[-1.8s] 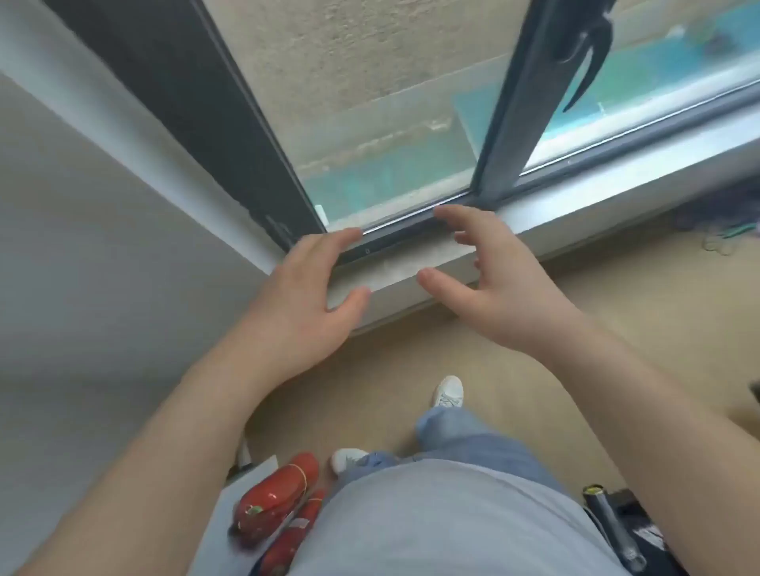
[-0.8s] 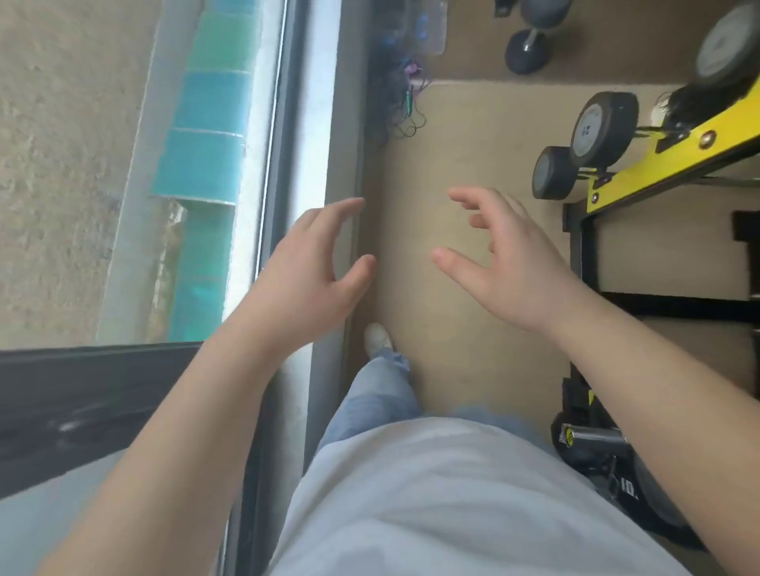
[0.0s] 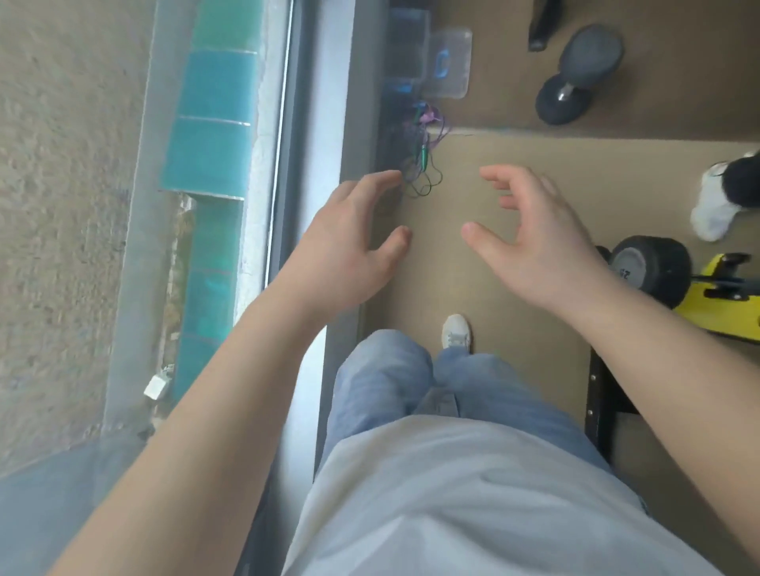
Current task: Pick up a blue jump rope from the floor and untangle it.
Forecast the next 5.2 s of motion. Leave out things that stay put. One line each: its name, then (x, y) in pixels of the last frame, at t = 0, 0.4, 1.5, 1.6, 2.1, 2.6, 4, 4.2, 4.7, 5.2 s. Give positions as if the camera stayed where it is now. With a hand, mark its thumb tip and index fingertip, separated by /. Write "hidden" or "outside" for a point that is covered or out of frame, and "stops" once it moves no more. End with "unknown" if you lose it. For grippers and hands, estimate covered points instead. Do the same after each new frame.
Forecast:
blue jump rope with green handles: (424, 164) (424, 164) (424, 164) (424, 164) (424, 164) (424, 164) (424, 164) (416, 138) (418, 133) (428, 104)
left hand: (404, 226)/(398, 171) outside outside outside outside outside (425, 119)/(413, 123) (427, 124)/(409, 131) (425, 132)/(422, 132) (443, 109)/(443, 110)
right hand: (468, 227)/(482, 176) (501, 12)/outside outside outside outside outside (423, 106)/(412, 111) (421, 115)/(404, 118) (421, 109)/(417, 114) (431, 74)/(431, 75)

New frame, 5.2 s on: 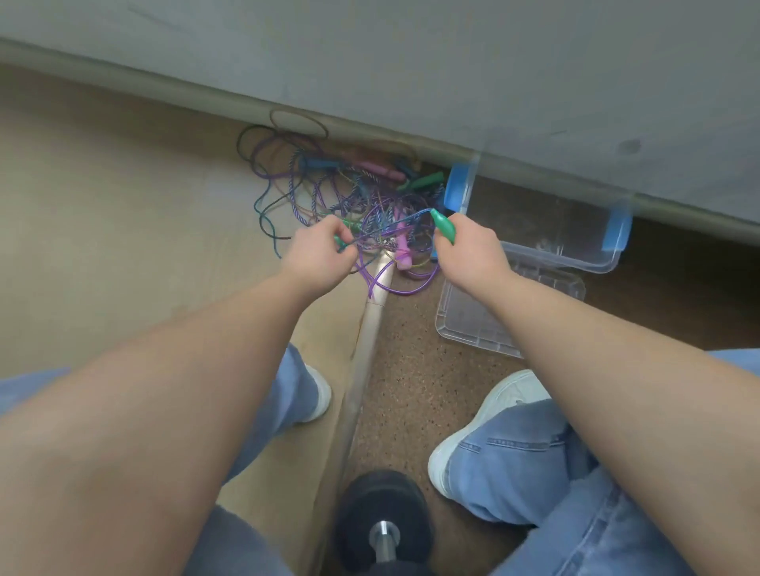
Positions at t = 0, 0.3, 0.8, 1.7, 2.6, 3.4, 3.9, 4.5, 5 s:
blue jump rope with green handles: (389, 226) (314, 294) (300, 96) (343, 74) hidden hidden hidden hidden hidden
left hand: (351, 245)/(349, 243) (330, 282)/(343, 284) (321, 228)/(320, 227) (346, 201)/(346, 199) (343, 143)/(360, 146) outside (402, 20)/outside outside outside
right hand: (442, 230)/(446, 236) (414, 257)/(420, 264) (404, 209)/(402, 204) (409, 181)/(413, 187) (460, 195)/(454, 213) (489, 159)/(472, 120) outside/(626, 10) (549, 93)/(529, 94) (574, 80)/(543, 76)

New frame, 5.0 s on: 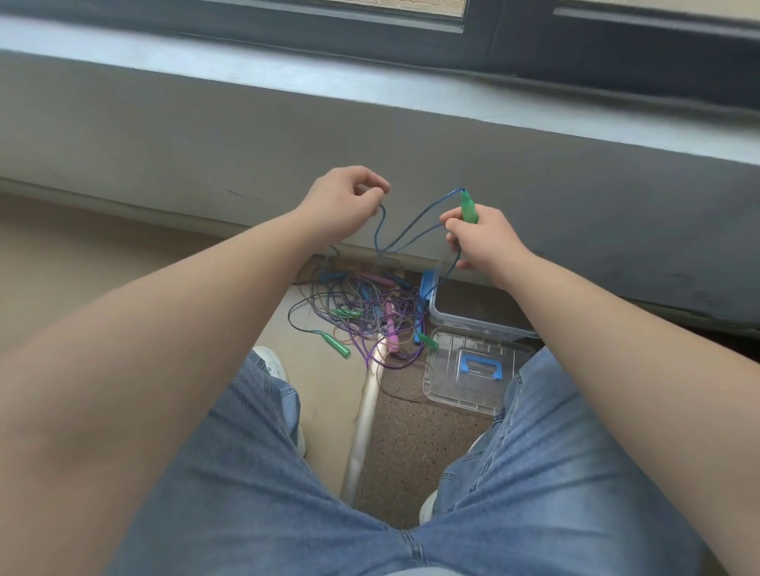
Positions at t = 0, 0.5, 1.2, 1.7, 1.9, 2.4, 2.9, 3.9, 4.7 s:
blue jump rope with green handles: (422, 226) (428, 194) (395, 214) (395, 174) (395, 174) (429, 193) (433, 172) (445, 208) (460, 179)
left hand: (375, 187)/(390, 187) (418, 238)/(400, 206) (371, 169)/(385, 179) (388, 137)/(409, 136) (376, 139)/(391, 140) (388, 252)/(395, 257) (400, 276)/(391, 239) (383, 279)/(382, 292) (351, 267)/(352, 286)
right hand: (453, 220)/(440, 219) (427, 171)/(410, 165) (420, 224)/(415, 198) (367, 208)/(364, 195) (380, 201)/(366, 208) (421, 156)/(410, 156) (433, 127)/(420, 127) (448, 173)/(441, 175) (473, 114)/(458, 118)

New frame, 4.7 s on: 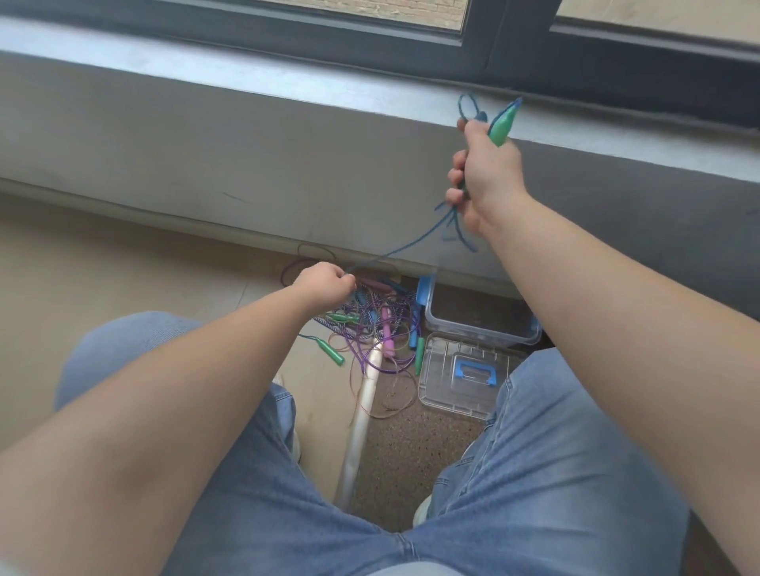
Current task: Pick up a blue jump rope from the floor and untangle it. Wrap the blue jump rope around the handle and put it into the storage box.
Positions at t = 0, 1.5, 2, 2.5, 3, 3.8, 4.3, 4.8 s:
blue jump rope with green handles: (457, 190) (376, 241) (373, 262) (359, 298) (356, 311) (402, 274) (435, 223) (401, 295)
left hand: (349, 274)/(350, 292) (357, 252)/(364, 239) (337, 277)/(345, 271) (326, 318)/(325, 313) (326, 352)/(318, 348) (396, 277)/(393, 262) (416, 243)/(418, 252) (433, 279)/(415, 271)
right hand: (471, 128)/(456, 131) (390, 241)/(398, 246) (397, 255)/(394, 241) (378, 280)/(380, 287) (377, 305)/(374, 313) (401, 279)/(394, 285) (437, 229)/(429, 227) (409, 302)/(415, 293)

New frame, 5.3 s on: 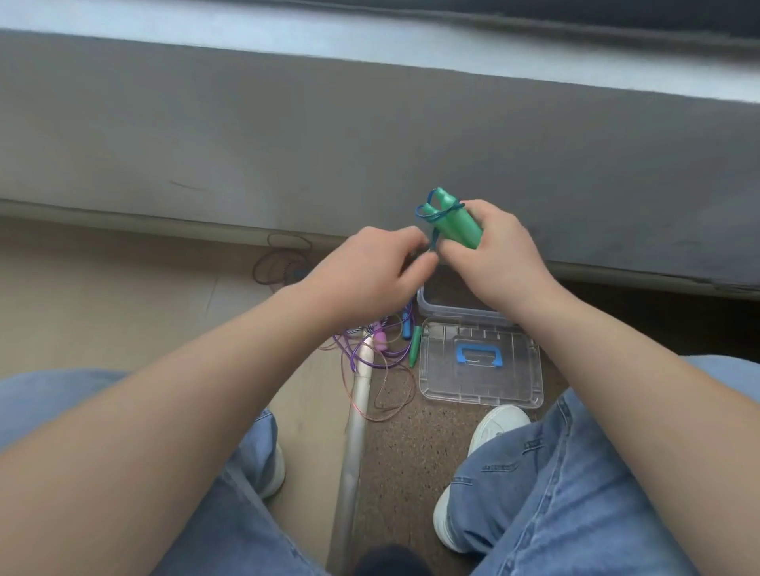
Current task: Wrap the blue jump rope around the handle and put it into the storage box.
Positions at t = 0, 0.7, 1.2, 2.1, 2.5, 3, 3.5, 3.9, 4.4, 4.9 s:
blue jump rope with green handles: (449, 221) (412, 246) (407, 311) (400, 309) (460, 224) (400, 282) (460, 227) (395, 336) (431, 236) (441, 239)
left hand: (431, 252)/(414, 265) (392, 244)/(380, 275) (420, 264)/(398, 265) (405, 239)/(357, 265) (424, 295)/(405, 306) (403, 231)/(360, 265) (424, 294)/(401, 312) (420, 251)/(373, 261) (402, 224)/(388, 263) (403, 262)/(401, 250)
right hand: (444, 238)/(440, 221) (415, 270)/(439, 280) (424, 321)/(446, 317) (417, 337)/(416, 330) (466, 244)/(468, 243) (407, 311)/(408, 305) (463, 249)/(462, 244) (418, 340)/(430, 334) (428, 270)/(427, 263) (428, 267)/(426, 227)

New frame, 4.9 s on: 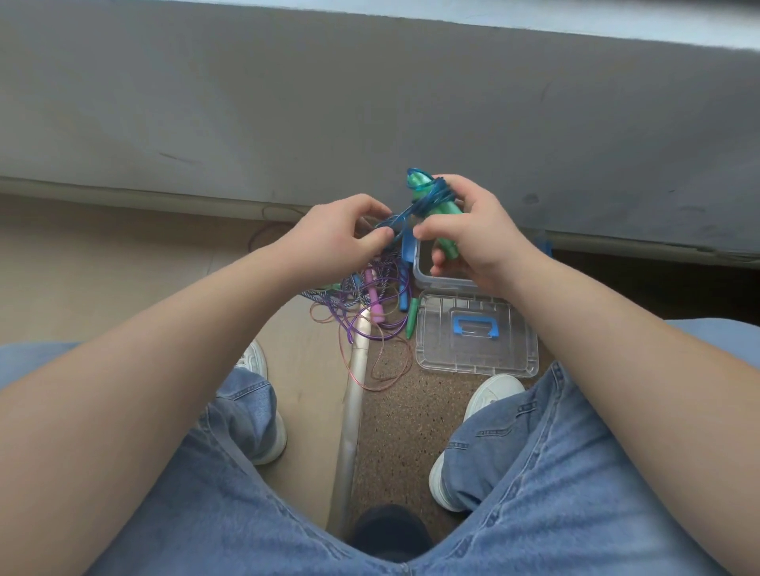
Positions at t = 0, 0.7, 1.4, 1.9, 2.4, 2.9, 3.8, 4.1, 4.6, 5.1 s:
blue jump rope with green handles: (431, 202) (437, 213) (449, 204) (440, 203) (457, 214) (447, 212) (423, 218) (437, 218) (414, 228) (436, 211)
left hand: (392, 226)/(391, 215) (380, 193)/(380, 220) (388, 233)/(375, 226) (352, 202)/(376, 229) (371, 205)/(387, 205) (338, 203)/(334, 245) (408, 254)/(412, 230) (369, 248)/(381, 235) (395, 262)/(404, 206) (406, 272)/(397, 285)
right hand: (418, 231)/(416, 190) (436, 242)/(436, 209) (434, 231)/(441, 198) (423, 226)/(429, 198) (444, 240)/(461, 203) (441, 236)/(451, 197) (417, 249)/(416, 208) (440, 244)/(436, 205) (407, 265)/(401, 224) (430, 235)/(432, 199)

